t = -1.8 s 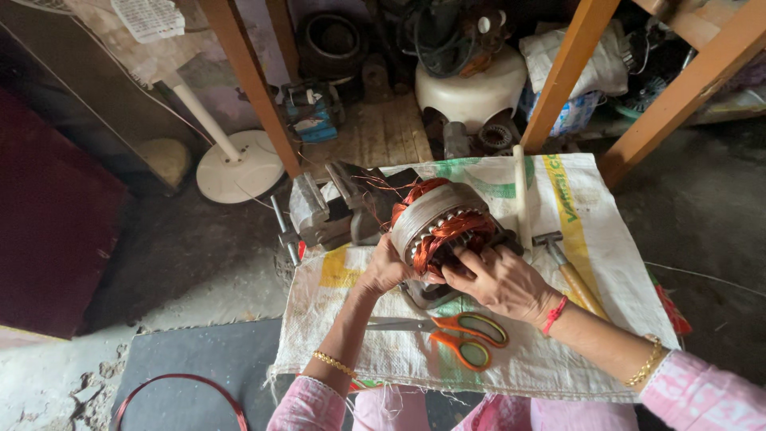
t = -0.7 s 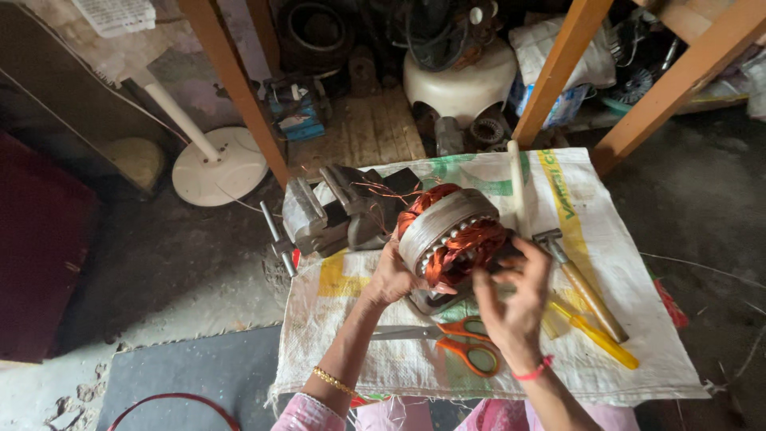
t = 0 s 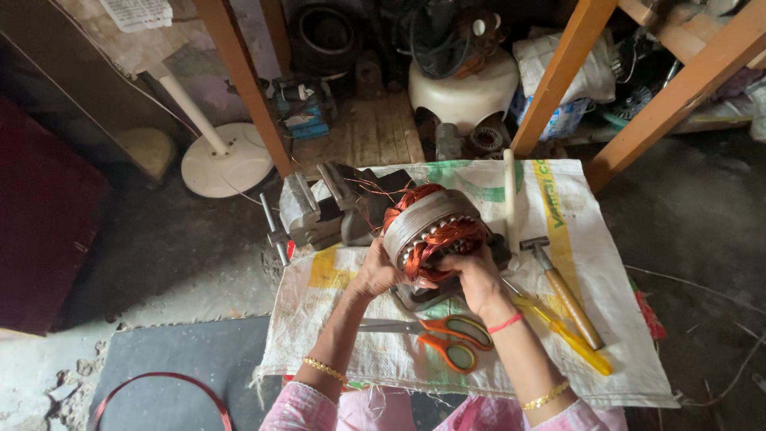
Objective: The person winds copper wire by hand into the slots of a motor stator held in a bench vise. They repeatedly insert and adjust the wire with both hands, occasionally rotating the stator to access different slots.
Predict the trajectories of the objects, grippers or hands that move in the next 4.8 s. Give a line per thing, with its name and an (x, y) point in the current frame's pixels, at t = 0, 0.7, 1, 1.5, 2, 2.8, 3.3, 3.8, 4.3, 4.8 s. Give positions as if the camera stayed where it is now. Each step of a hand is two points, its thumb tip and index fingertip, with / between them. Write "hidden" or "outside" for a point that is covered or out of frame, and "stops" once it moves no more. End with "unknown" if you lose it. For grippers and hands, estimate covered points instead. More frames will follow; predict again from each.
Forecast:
left hand: (426, 288)/(425, 235) (428, 285)/(421, 226) (420, 283)/(421, 227) (416, 282)/(405, 235) (415, 303)/(383, 280) (433, 321)/(387, 285) (429, 261)/(404, 232) (499, 218)/(479, 213) (494, 217)/(476, 212) (493, 218)/(477, 210)
right hand: (447, 262)/(456, 231) (450, 268)/(448, 255) (449, 263)/(456, 249) (506, 253)/(501, 254) (488, 271)/(493, 262) (486, 273)/(495, 261) (485, 276)/(493, 264) (453, 285)/(452, 264) (470, 249)/(468, 248) (480, 252)/(472, 243)

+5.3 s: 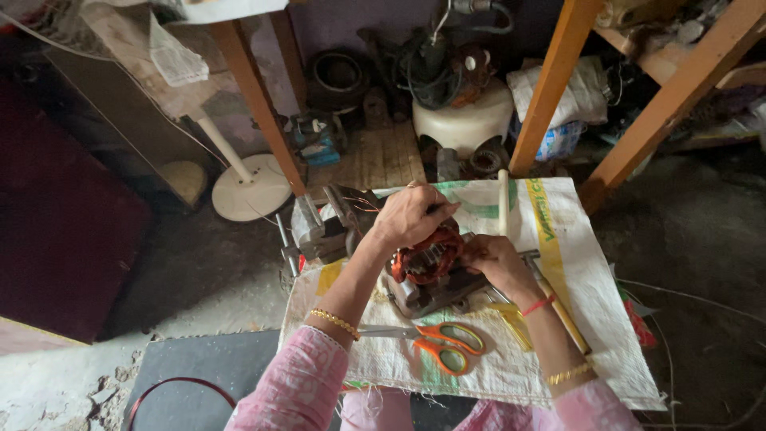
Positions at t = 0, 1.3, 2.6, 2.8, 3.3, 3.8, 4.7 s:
left hand: (456, 206)/(451, 206) (341, 286)/(357, 268) (406, 206)/(413, 199) (399, 203)/(410, 209) (387, 207)/(398, 205) (383, 218)/(385, 219) (402, 230)/(408, 230)
right hand: (463, 257)/(460, 255) (432, 205)/(428, 202) (410, 216)/(426, 224) (429, 201)/(423, 207) (452, 188)/(429, 193) (512, 225)/(507, 229) (498, 294)/(499, 289)

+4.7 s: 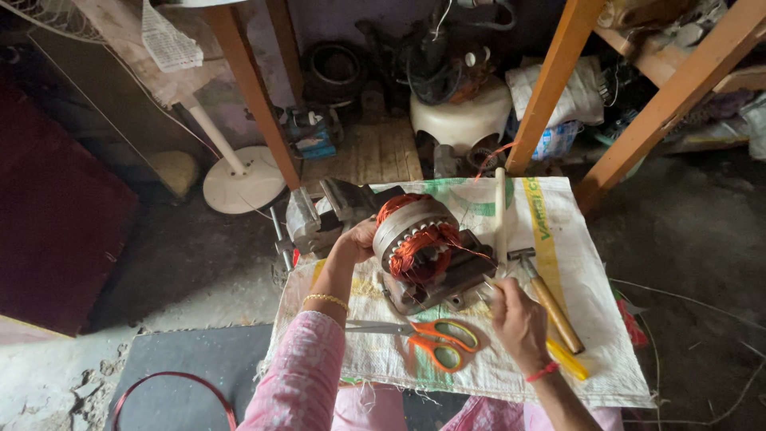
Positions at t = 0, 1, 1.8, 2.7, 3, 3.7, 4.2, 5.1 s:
small thin metal tool: (492, 284) hidden (426, 258) hidden hidden (428, 258) (433, 260) hidden
right hand: (493, 292)/(494, 287) (427, 267)/(433, 275) (429, 279)/(430, 275) (437, 262)/(434, 256) (440, 262)/(435, 252) (439, 277)/(440, 281) (441, 281)/(435, 264) (433, 264)/(434, 262)

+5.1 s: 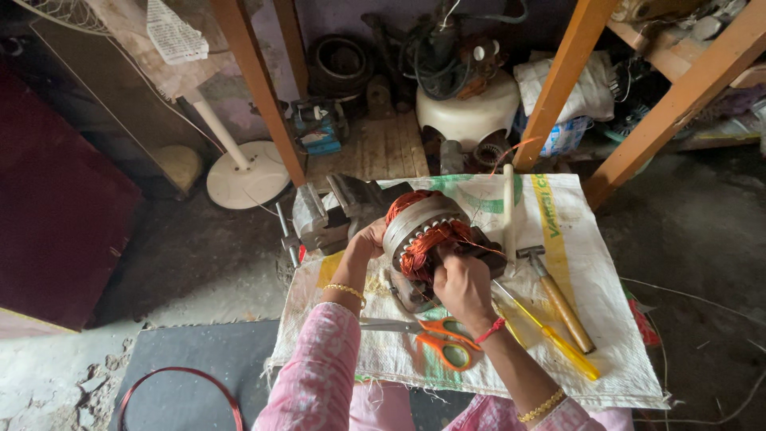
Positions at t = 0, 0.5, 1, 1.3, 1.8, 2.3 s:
small thin metal tool: hidden hidden (444, 258) (496, 288) hidden hidden
right hand: (444, 263)/(444, 261) (443, 271)/(447, 276) (451, 275)/(450, 272) (501, 289)/(503, 278) (440, 287)/(442, 264) (433, 281)/(439, 275)

